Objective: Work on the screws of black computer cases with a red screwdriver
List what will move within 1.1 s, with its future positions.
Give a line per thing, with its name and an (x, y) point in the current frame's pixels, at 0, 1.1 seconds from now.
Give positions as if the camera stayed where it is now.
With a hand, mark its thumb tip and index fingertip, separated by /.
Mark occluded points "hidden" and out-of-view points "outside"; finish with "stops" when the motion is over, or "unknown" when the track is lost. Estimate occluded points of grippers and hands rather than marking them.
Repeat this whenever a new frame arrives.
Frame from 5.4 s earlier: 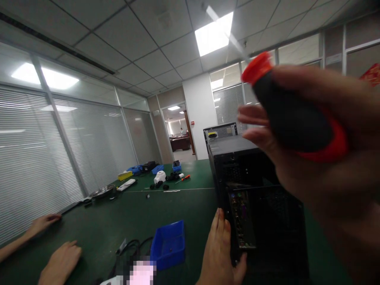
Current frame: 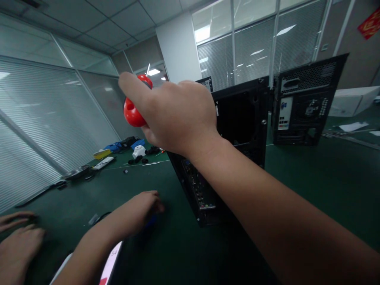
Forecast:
left hand: (153, 210)/(161, 213) (185, 214)/(184, 214)

